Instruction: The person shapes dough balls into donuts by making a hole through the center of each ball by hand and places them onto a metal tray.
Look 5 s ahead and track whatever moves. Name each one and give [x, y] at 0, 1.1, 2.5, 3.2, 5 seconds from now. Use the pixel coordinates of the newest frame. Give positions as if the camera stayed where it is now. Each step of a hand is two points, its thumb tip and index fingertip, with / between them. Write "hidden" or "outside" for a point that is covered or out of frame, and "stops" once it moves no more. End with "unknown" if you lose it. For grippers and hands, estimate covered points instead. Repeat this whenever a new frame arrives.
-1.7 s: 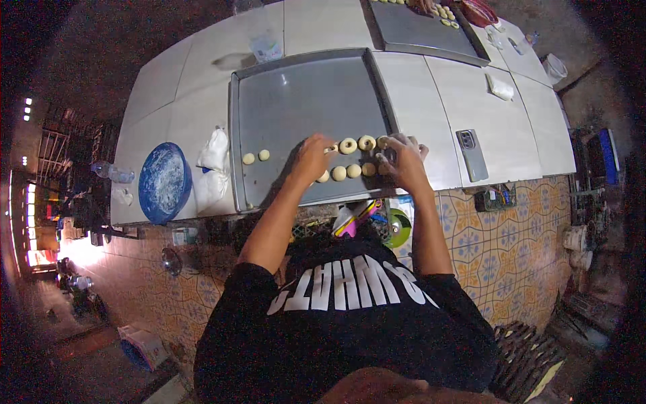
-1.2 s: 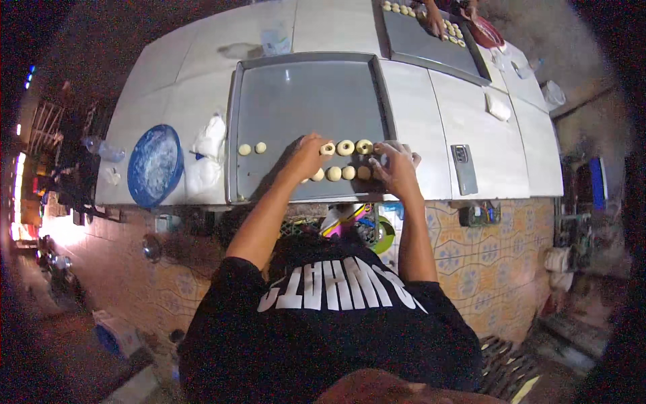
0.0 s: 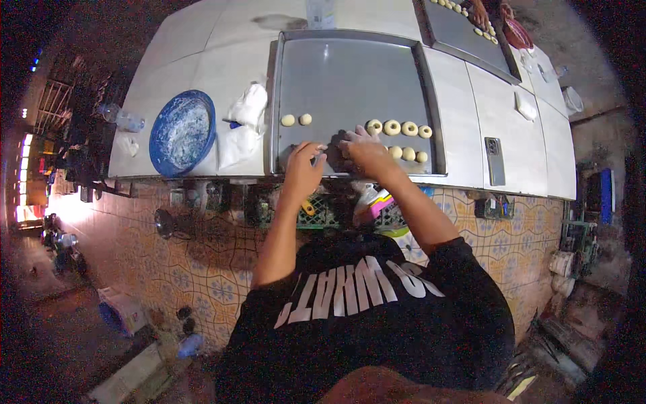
pale dough ball shaped into a ring: [321, 149] [307, 161] [262, 165] [258, 165] [242, 177]
left hand: [322, 156]/[322, 148] [283, 123]/[323, 115] [238, 133]/[269, 121] [222, 135]/[254, 121] [210, 142]/[238, 120]
right hand: [348, 161]/[340, 145] [309, 176]/[301, 148] [254, 196]/[255, 174] [253, 190]/[250, 175] [232, 206]/[235, 183]

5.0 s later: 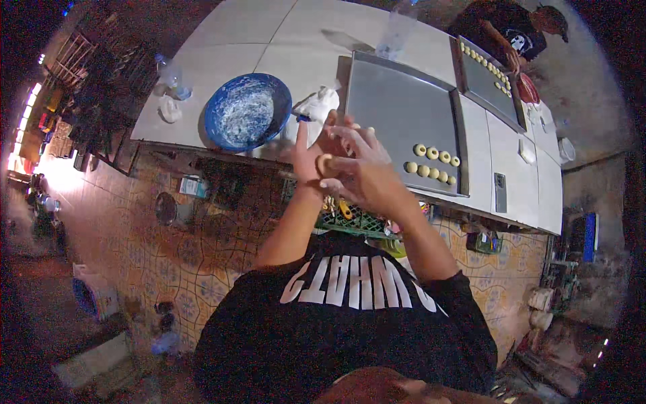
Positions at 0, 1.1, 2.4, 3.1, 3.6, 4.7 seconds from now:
pale dough ball shaped into a ring: [324, 165] [326, 155] [329, 163] [326, 170] [314, 177] [319, 151]
left hand: [302, 124]/[337, 113] [302, 122]/[345, 113] [302, 121]/[346, 113] [300, 125]/[344, 115] [300, 130]/[344, 126] [305, 124]/[342, 122]
right hand: [329, 184]/[334, 164] [326, 188]/[334, 165] [331, 185]/[340, 166] [326, 195]/[333, 173] [316, 191]/[321, 177] [313, 159]/[326, 149]

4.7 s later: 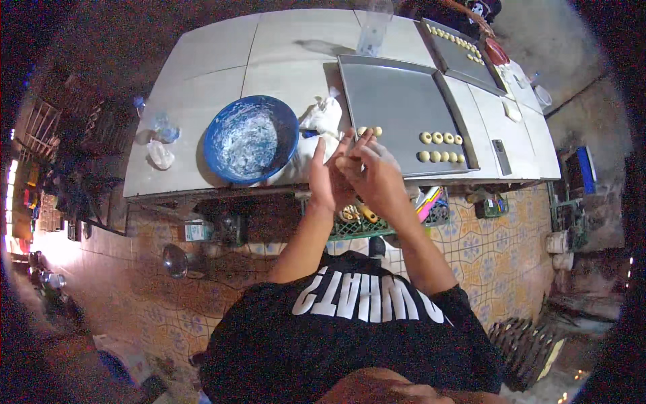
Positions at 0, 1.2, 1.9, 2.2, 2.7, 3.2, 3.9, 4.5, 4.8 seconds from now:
pale dough ball shaped into a ring: [342, 163] [317, 172] [342, 160] [344, 158] [353, 157] [357, 166] [360, 170] [350, 172] [350, 167]
left hand: [318, 139]/[355, 128] [293, 140]/[334, 129] [334, 164]/[342, 155] [345, 169]/[341, 155] [353, 169]/[344, 153] [345, 165]/[348, 153] [347, 177]/[352, 165] [351, 174]/[351, 164] [347, 167]/[349, 161]
right hand: [340, 172]/[350, 159] [322, 202]/[322, 184] [339, 186]/[345, 161] [347, 185]/[346, 160] [360, 183]/[357, 160] [356, 181]/[352, 167] [356, 179]/[351, 174] [351, 181]/[348, 178] [354, 175]/[349, 171]

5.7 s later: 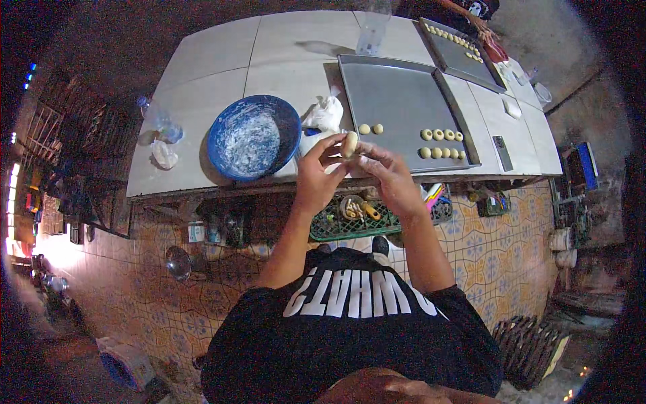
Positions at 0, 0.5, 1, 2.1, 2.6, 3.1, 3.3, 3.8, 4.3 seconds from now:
pale dough ball shaped into a ring: [349, 144] [342, 146] [349, 148] [357, 145] [354, 157] [353, 157] [351, 169] [350, 169] [356, 170]
left hand: [351, 158]/[343, 135] [346, 155]/[340, 140] [354, 155]/[348, 148] [352, 160]/[350, 147] [341, 152]/[350, 144] [338, 158]/[346, 141] [330, 155]/[338, 137] [323, 161]/[338, 136] [327, 166]/[337, 134]
right hand: [360, 161]/[349, 152] [354, 169]/[350, 147] [352, 168]/[355, 150] [358, 154]/[357, 148] [366, 158]/[355, 163] [373, 155]/[354, 165] [368, 162]/[350, 168] [373, 165]/[361, 155] [383, 166]/[362, 153]

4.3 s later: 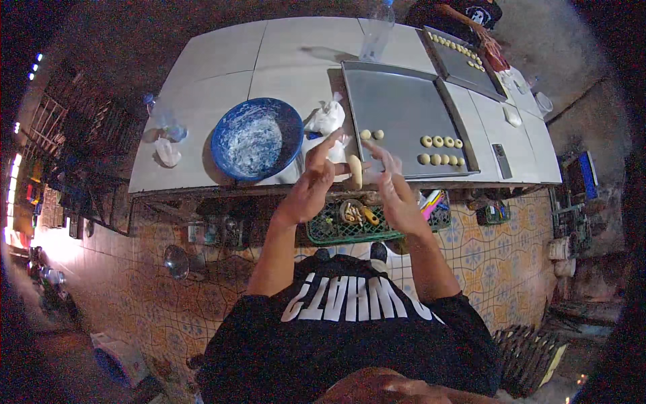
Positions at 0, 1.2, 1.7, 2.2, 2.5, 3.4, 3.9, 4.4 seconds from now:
pale dough ball shaped into a ring: [355, 172] [366, 172] [358, 176] [358, 174] [360, 170] [365, 169] [368, 173] [371, 173]
left hand: [327, 167]/[338, 137] [327, 172]/[353, 143] [323, 168]/[353, 144] [325, 169]/[334, 130] [325, 165]/[343, 132] [324, 164]/[347, 136] stops
right hand: [381, 168]/[362, 156] [395, 173]/[368, 155] [395, 176]/[375, 154] [392, 170]/[364, 164] [391, 172]/[362, 155] [390, 178]/[362, 166] [391, 182]/[361, 174] [391, 187]/[360, 181]

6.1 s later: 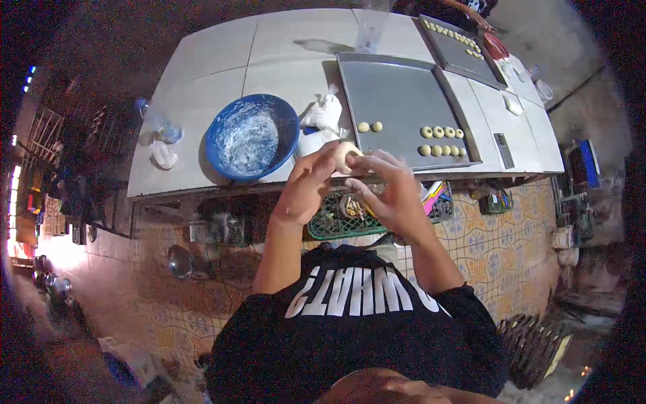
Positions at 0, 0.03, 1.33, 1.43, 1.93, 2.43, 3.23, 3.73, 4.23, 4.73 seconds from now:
pale dough ball shaped into a ring: [346, 158] [345, 159] [355, 164] [350, 169] [362, 166] [375, 167] [400, 150] [389, 149] [385, 149] [385, 152]
left hand: [329, 155]/[347, 153] [330, 154]/[350, 151] [330, 157]/[349, 143] [331, 157]/[352, 141] [336, 158]/[351, 141] [347, 150]/[360, 137] [398, 145]/[400, 148] [382, 150]/[375, 152] [380, 159]/[378, 143] [383, 163]/[380, 145]
right hand: [351, 187]/[351, 165] [350, 189]/[350, 167] [360, 187]/[352, 164] [358, 194]/[351, 175] [371, 184]/[356, 166] [390, 179]/[369, 166] [406, 164]/[401, 155] [395, 156]/[394, 144] [392, 160]/[389, 141] [391, 160]/[387, 146]

